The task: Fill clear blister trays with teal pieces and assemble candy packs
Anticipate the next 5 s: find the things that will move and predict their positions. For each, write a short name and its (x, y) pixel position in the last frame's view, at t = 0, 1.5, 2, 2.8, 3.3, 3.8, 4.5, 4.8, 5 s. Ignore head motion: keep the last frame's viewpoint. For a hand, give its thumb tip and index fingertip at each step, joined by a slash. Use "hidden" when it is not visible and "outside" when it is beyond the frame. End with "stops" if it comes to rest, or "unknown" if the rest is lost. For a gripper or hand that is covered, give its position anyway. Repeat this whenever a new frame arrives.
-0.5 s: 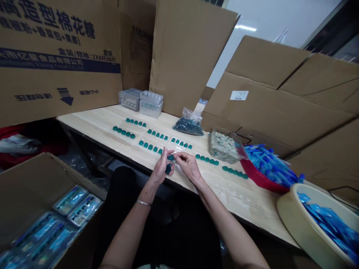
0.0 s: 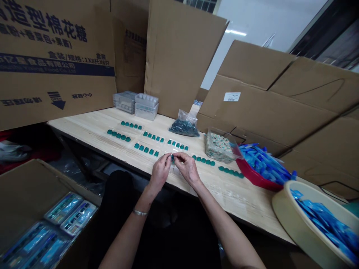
teal candy piece: (173, 158) (181, 158) (179, 162) hidden hidden hidden (180, 162) stops
teal candy piece: hidden hidden hidden (162, 163) (173, 157) (175, 160) (185, 163) (183, 164) (180, 162)
handful of teal pieces: hidden hidden hidden (160, 166) hidden hidden hidden hidden (169, 168)
left hand: (170, 157)/(173, 154) (171, 162)/(170, 160) (170, 169)/(171, 168) (157, 153)/(161, 153) (169, 156)/(171, 154) (174, 158)/(174, 160) (176, 170)/(175, 170) (174, 160)/(175, 162) (169, 155)/(173, 155)
right hand: (175, 158)/(171, 156) (182, 159)/(182, 156) (180, 162)/(178, 162) (162, 168)/(159, 163) (174, 158)/(175, 155) (178, 160)/(178, 156) (188, 164)/(186, 162) (186, 166)/(184, 166) (186, 166)/(184, 163)

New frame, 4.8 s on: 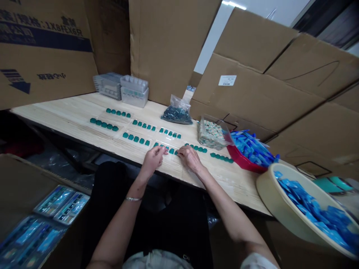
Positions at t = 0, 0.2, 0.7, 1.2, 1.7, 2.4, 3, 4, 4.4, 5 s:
teal candy piece: hidden hidden (181, 154) (199, 159) (198, 164) (187, 167) hidden hidden hidden (194, 170)
teal candy piece: hidden hidden (176, 165) hidden hidden hidden (183, 173) (204, 167) (206, 167) (209, 166)
left hand: (166, 149)/(167, 152) (160, 144)/(165, 144) (181, 147)/(185, 146) (204, 165)/(200, 156) (201, 170)/(203, 163) (192, 183)/(192, 182) (181, 153)/(189, 154) (204, 168)/(200, 161) (206, 167)/(202, 165) (197, 169)/(195, 169)
right hand: (179, 154)/(177, 155) (178, 155)/(176, 152) (186, 156)/(184, 155) (207, 165)/(202, 164) (206, 164)/(202, 161) (191, 168)/(188, 168) (190, 178)/(187, 171) (210, 169)/(208, 165) (212, 170)/(209, 165) (213, 169)/(210, 164)

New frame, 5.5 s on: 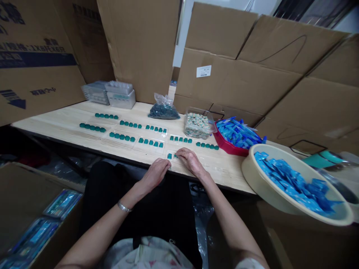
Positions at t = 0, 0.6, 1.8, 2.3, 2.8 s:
left hand: (171, 167)/(173, 169) (174, 153)/(175, 153) (173, 152)/(173, 152) (176, 156)/(178, 156) (173, 164)/(177, 163)
right hand: (177, 156)/(173, 156) (181, 153)/(180, 150) (179, 157)/(177, 154) (182, 157)/(180, 153) (184, 154)/(182, 152)

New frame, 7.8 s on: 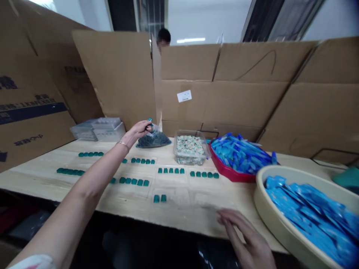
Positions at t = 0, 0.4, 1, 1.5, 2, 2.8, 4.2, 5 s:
teal candy piece: (150, 120) (174, 185) (174, 203) (173, 199) (170, 201) (171, 209) (171, 199) hidden
handful of teal pieces: (149, 127) (168, 201) (161, 203) (161, 203) (159, 205) (149, 221) (143, 218) (145, 215)
left hand: (152, 123)/(152, 127) (175, 192)/(176, 189) (171, 203)/(171, 202) (169, 203)/(170, 201) (165, 204)/(166, 199) (159, 220)/(159, 216) (155, 214)/(155, 213) (150, 198)/(156, 196)

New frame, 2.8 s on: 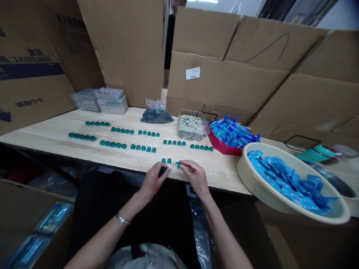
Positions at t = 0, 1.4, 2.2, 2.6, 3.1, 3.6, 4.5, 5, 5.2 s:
teal candy piece: hidden hidden (173, 158) (173, 157) (175, 158) (176, 161) (176, 171) (183, 159) (180, 160)
handful of teal pieces: (162, 171) (158, 170) (161, 165) (164, 162) (166, 162) (167, 163) hidden hidden hidden
left hand: (170, 171)/(169, 168) (167, 166)/(165, 168) (166, 154)/(168, 155) (173, 161)/(172, 160) (174, 162)/(175, 162) (174, 163)/(175, 164) (174, 173)/(176, 171) (171, 175)/(173, 175) (171, 174)/(172, 176)
right hand: (180, 167)/(178, 164) (177, 161)/(175, 161) (176, 159)/(179, 158) (177, 160)/(176, 156) (178, 162)/(174, 157) (180, 163)/(176, 159) (178, 172)/(176, 170) (185, 159)/(181, 159) (181, 159)/(177, 159)

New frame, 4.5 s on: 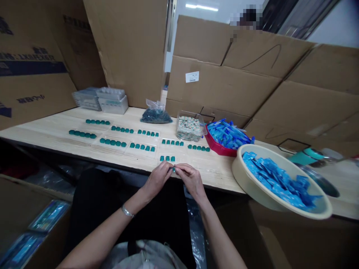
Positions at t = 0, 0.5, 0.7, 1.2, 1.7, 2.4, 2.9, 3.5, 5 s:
teal candy piece: (174, 169) (181, 158) (178, 158) (177, 158) hidden hidden hidden hidden (178, 159)
handful of teal pieces: hidden hidden hidden hidden (164, 172) (171, 160) (171, 161) (171, 162) hidden
left hand: (172, 170)/(174, 169) (169, 173)/(171, 173) (169, 172)/(171, 174) (170, 171)/(171, 173) (170, 156)/(176, 160) (178, 158)/(178, 156) (179, 160)/(180, 157) (179, 161)/(179, 158) (173, 171)/(175, 176)
right hand: (176, 169)/(174, 167) (183, 158)/(179, 157) (179, 158)/(175, 158) (177, 159)/(176, 159) (173, 164)/(171, 159) (183, 159)/(182, 155) (182, 161)/(182, 157) (182, 161)/(182, 155) (184, 158)/(182, 158)

